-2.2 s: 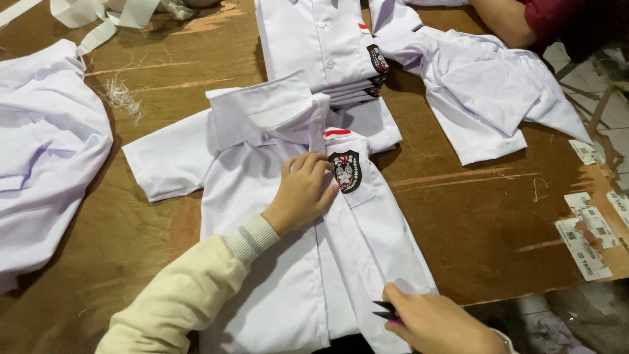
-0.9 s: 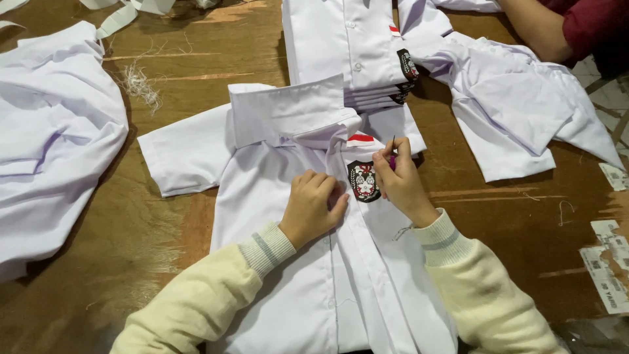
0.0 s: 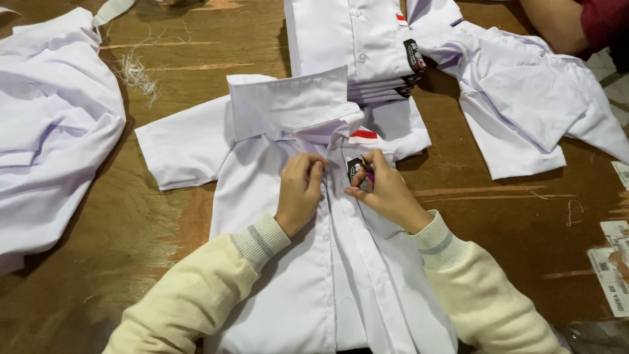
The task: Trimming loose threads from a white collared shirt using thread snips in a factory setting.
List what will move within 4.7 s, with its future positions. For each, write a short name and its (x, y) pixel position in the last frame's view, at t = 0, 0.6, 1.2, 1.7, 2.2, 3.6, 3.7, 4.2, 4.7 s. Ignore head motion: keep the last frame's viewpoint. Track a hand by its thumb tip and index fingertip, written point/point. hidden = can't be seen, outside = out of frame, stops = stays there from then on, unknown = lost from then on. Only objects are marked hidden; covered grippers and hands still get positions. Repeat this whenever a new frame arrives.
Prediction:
black and purple thread snips: (369, 170) (376, 166) (371, 169) (370, 180) (357, 178) (356, 175) (358, 173) (392, 185) (384, 204)
left hand: (320, 160)/(326, 164) (355, 196)/(341, 189) (346, 190)/(341, 191) (345, 189)/(339, 188) (345, 189)/(341, 188) (345, 190)/(342, 190) (346, 189)/(342, 189) (354, 191)/(351, 189) (352, 191)/(351, 188)
right hand: (353, 191)/(362, 168) (352, 188)/(365, 167) (352, 185)/(365, 167) (365, 185)/(361, 167) (354, 182)/(354, 169) (354, 179)/(357, 172) (355, 178)/(357, 169) (380, 200)/(375, 181) (374, 220)/(366, 203)

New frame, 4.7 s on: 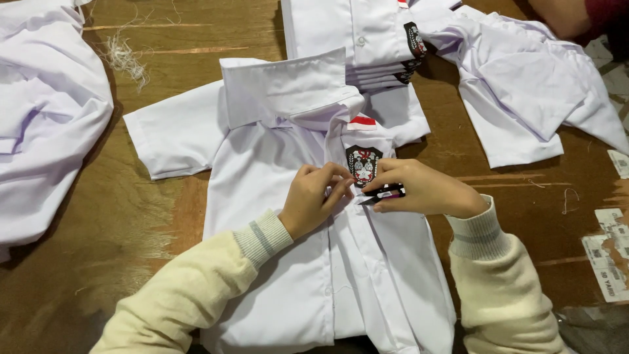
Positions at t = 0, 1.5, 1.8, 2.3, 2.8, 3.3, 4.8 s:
black and purple thread snips: (383, 194) (372, 197) (372, 197) (379, 188) (396, 171) (401, 162) (366, 180)
left hand: (351, 181)/(350, 177) (352, 185)/(350, 182) (351, 185)/(349, 181) (348, 177)/(344, 176) (145, 20)/(143, 19) (132, 58)/(69, 9) (366, 228)/(344, 227)
right hand: (374, 210)/(365, 193) (364, 209)/(362, 200) (364, 211)/(362, 200) (369, 202)/(368, 188) (384, 188)/(378, 172) (386, 175)/(382, 157) (352, 194)/(348, 187)

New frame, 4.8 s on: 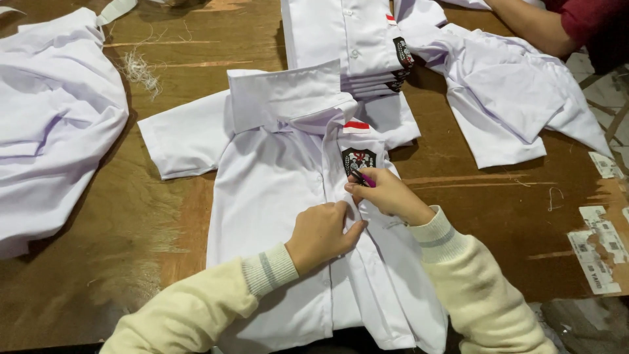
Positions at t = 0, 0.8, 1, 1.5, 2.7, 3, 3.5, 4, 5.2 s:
black and purple thread snips: (362, 177) (365, 161) (361, 166) (367, 172) (378, 188) (376, 196) (366, 195) (365, 195) (381, 182)
left hand: (362, 221)/(342, 221) (353, 204)/(345, 210) (360, 211)/(345, 212) (352, 205)/(345, 210) (350, 203)/(347, 204) (350, 203)/(347, 204) (350, 205)/(347, 205) (350, 205)/(347, 206) (354, 208)/(352, 209)
right hand: (349, 190)/(345, 184) (351, 172)/(351, 167) (349, 176)/(349, 169) (351, 194)/(349, 170) (368, 198)/(363, 182) (371, 206)/(363, 182) (366, 203)/(360, 185) (365, 201)/(358, 187) (373, 193)/(371, 172)

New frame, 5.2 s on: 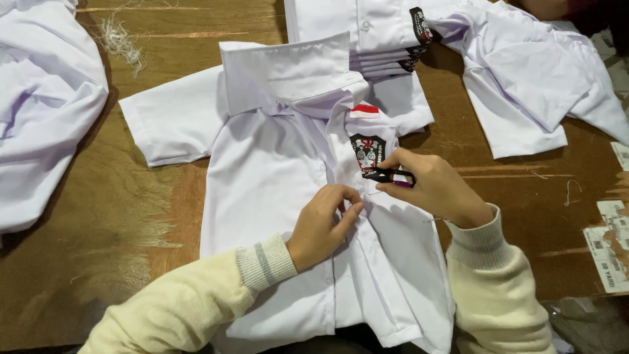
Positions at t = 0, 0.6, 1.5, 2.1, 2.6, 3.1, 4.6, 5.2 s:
black and purple thread snips: (390, 176) (404, 222) (391, 231) stops
right hand: (381, 188)/(380, 166) (394, 240)/(387, 224) (384, 251)/(379, 235) stops

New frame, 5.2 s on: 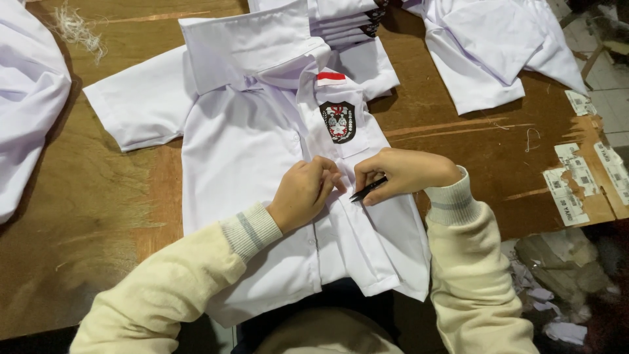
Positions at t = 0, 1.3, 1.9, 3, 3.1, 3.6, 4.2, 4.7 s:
black and purple thread snips: (369, 189) (374, 170) (374, 146) (368, 142) (368, 143) (366, 140) (378, 127) (375, 127)
left hand: (339, 175)/(337, 170) (290, 119)/(291, 121) (38, 15)/(46, 18) (231, 56)/(227, 59) (264, 90)/(281, 73) (338, 180)/(336, 176) (299, 150)/(303, 141) (305, 153)/(313, 140)
right hand: (364, 206)/(358, 194) (367, 189)/(364, 171) (362, 157)/(360, 144) (354, 157)/(358, 148) (353, 161)/(355, 152) (349, 159)/(355, 143) (361, 141)/(366, 127) (362, 144)/(362, 134)

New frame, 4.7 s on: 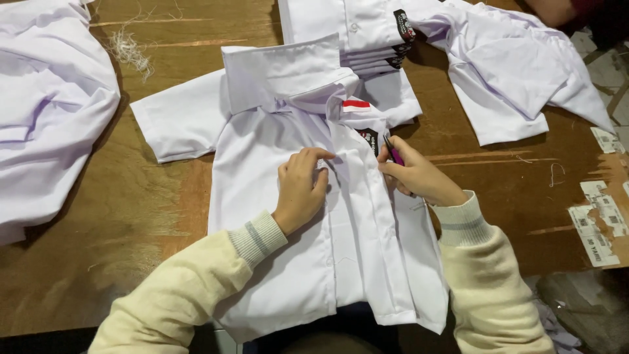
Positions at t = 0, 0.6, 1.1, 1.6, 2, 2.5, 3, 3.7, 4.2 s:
white collared shirt with crest patch: (318, 185) (319, 185) (327, 178) (330, 171) (331, 172) (328, 174) (322, 179) (359, 176) (355, 176)
black and purple thread snips: (393, 151) (405, 146) (465, 123) (519, 117) (518, 116) (450, 161) (404, 188) (500, 134) (421, 256)
left hand: (323, 173)/(332, 160) (324, 173)/(330, 150) (311, 142)/(318, 128) (304, 91)/(313, 70) (287, 87)/(311, 60) (271, 66)/(265, 55) (267, 67)/(234, 39) (283, 105)/(269, 37) (215, 113)/(197, 112)
right hand: (379, 168)/(380, 157) (378, 161)/(392, 144) (442, 129)/(450, 128) (484, 115)/(504, 116) (485, 114)/(502, 117) (433, 173)/(426, 166) (383, 203)/(397, 187) (471, 146)/(493, 130) (397, 268)/(415, 261)

